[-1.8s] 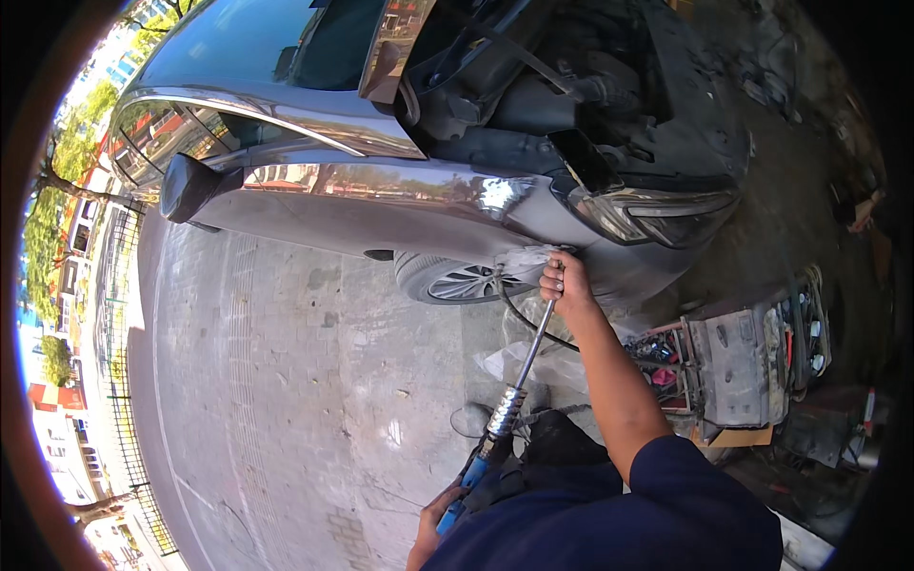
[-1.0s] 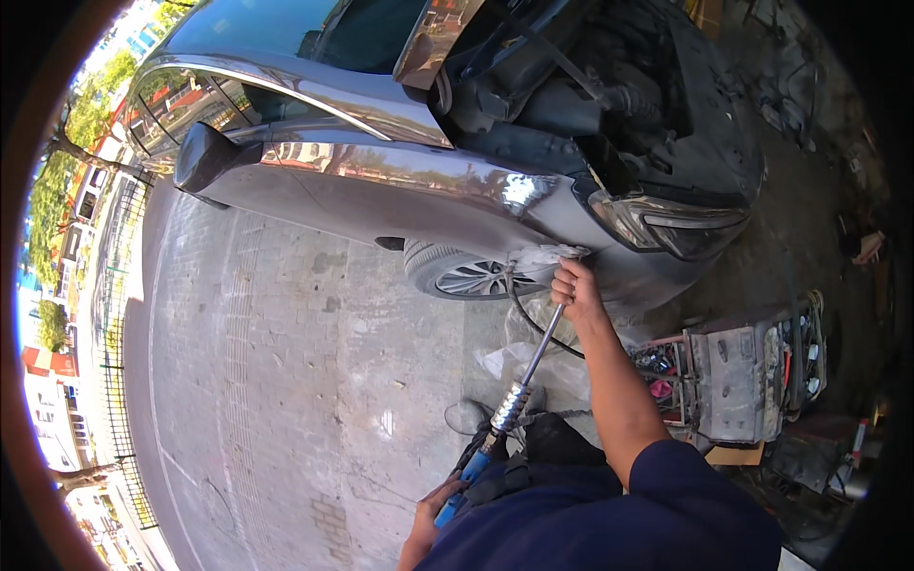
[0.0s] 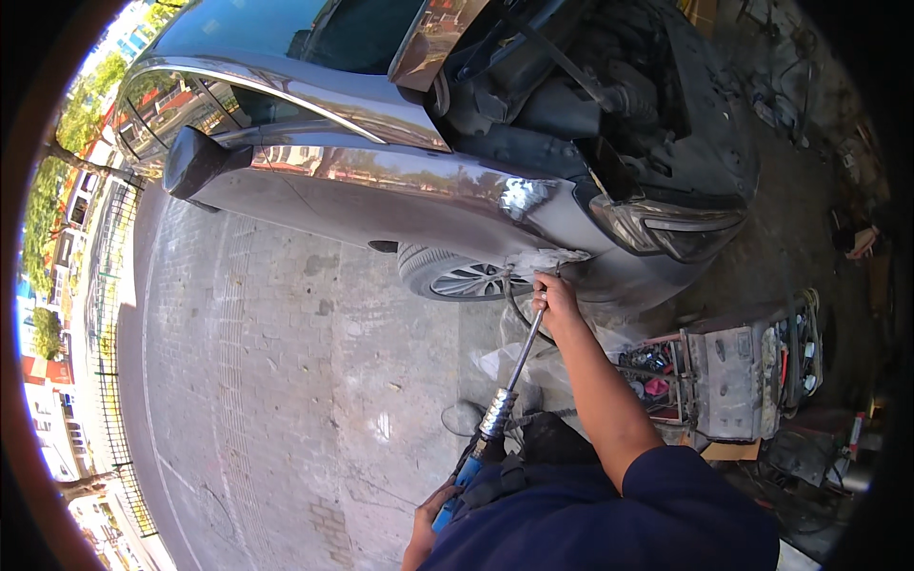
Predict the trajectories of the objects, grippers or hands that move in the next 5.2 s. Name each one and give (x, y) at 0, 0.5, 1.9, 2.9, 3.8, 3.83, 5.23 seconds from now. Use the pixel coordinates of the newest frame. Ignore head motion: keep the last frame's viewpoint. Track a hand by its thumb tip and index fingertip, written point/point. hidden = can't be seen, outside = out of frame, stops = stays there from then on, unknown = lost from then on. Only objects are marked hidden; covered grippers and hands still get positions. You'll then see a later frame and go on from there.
right hand: (535, 271)/(541, 279) (537, 269)/(541, 274) (522, 315)/(520, 326) (553, 260)/(551, 282) (556, 260)/(560, 276) (555, 261)/(559, 276) (538, 268)/(542, 278)

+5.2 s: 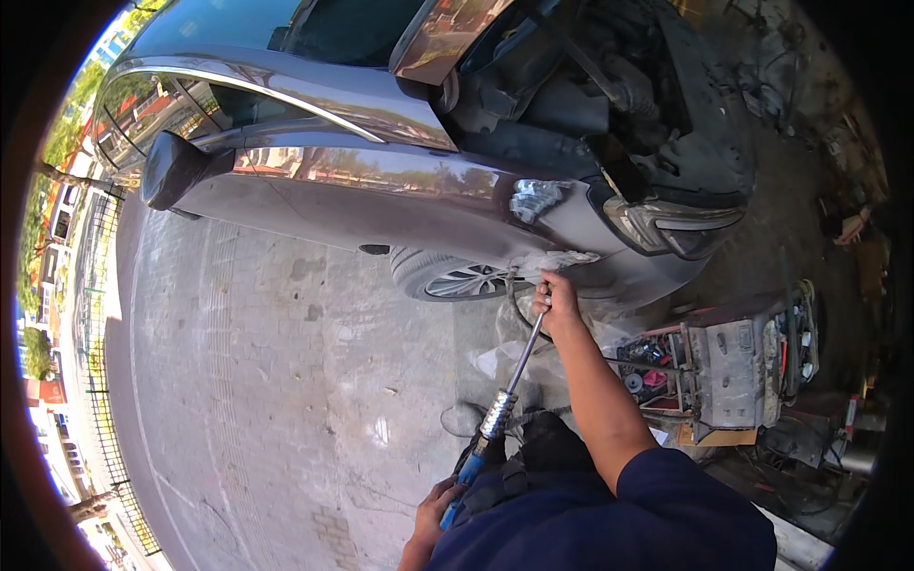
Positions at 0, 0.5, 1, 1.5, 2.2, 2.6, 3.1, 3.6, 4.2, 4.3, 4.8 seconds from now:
right hand: (542, 268)/(546, 279) (542, 286)/(537, 290) (514, 334)/(516, 347) (498, 374)/(498, 385) (510, 352)/(506, 362) (545, 264)/(545, 283) (539, 268)/(542, 287) (547, 277)/(552, 295) (508, 279)/(513, 289) stops

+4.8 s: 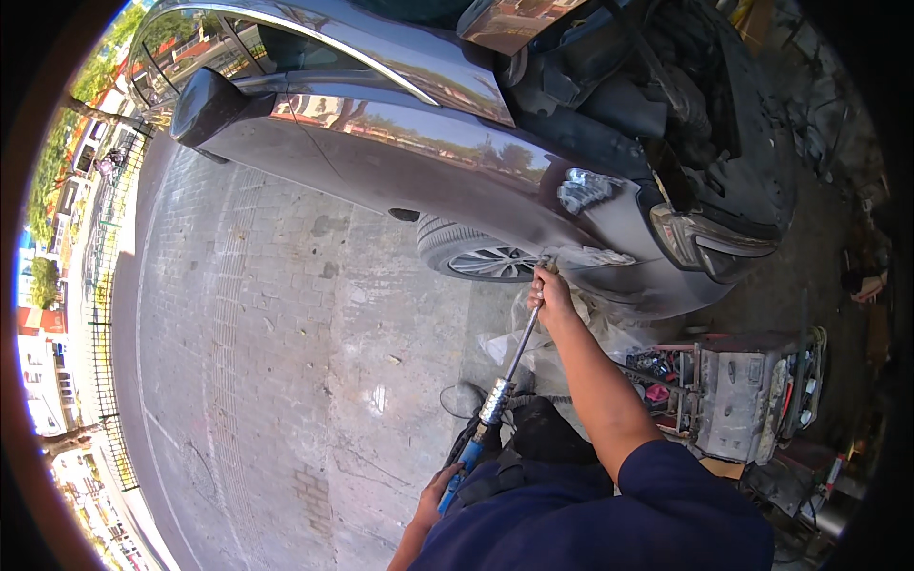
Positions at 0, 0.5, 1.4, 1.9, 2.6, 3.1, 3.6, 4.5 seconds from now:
right hand: (536, 264)/(539, 275) (537, 265)/(537, 275) (526, 298)/(523, 316) (495, 356)/(492, 369) (497, 346)/(493, 358) (531, 264)/(534, 280) (530, 265)/(532, 285) (545, 276)/(549, 285)

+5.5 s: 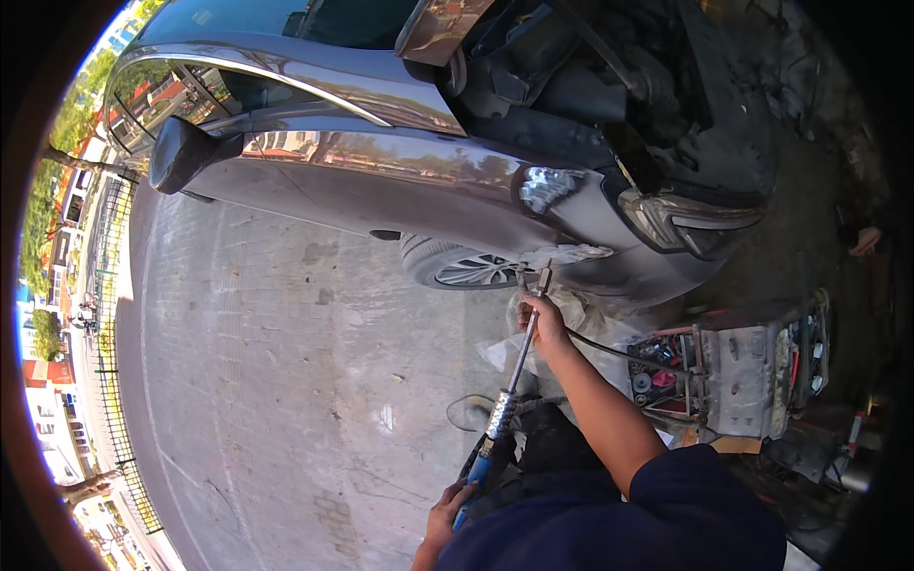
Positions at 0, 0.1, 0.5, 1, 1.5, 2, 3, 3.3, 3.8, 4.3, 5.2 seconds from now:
right hand: (525, 298)/(520, 303) (511, 339)/(505, 346) (517, 320)/(517, 331) (521, 313)/(517, 321) (537, 268)/(544, 284) (533, 267)/(537, 280) (538, 272)/(548, 285) (540, 272)/(546, 284) (506, 354)/(507, 368) (501, 365)/(501, 376) (538, 262)/(542, 270)

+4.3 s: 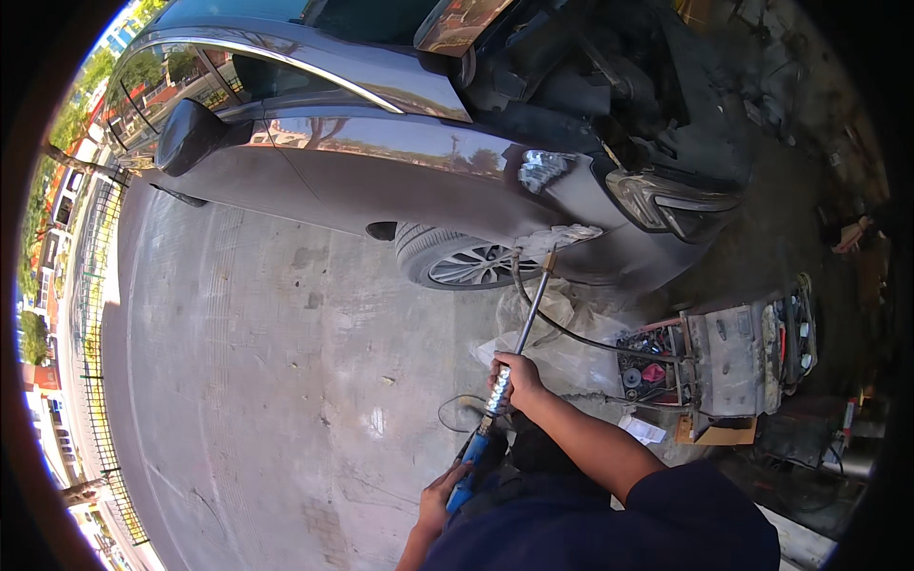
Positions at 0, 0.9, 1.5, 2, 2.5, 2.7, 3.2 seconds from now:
slide hammer dent puller with blue handle: (503, 380) (509, 370) (509, 372) (517, 372) stops
right hand: (498, 348)/(498, 359) (532, 249)/(536, 256) (529, 253)/(537, 264) (542, 254)/(548, 263) stops

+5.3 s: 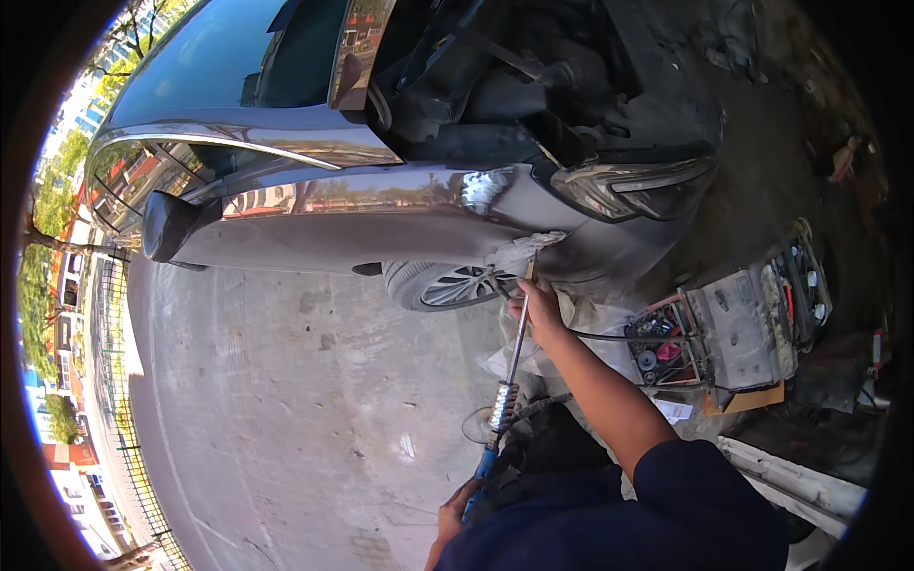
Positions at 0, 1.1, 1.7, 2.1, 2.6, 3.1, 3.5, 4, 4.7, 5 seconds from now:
right hand: (521, 282)/(522, 289) (523, 265)/(531, 277) (524, 262)/(532, 273) (525, 262)/(533, 272) (524, 262)/(531, 270) (525, 261)/(530, 271) (498, 360)/(496, 368) (502, 353)/(503, 365) (498, 359)/(497, 366) (522, 257)/(525, 266)

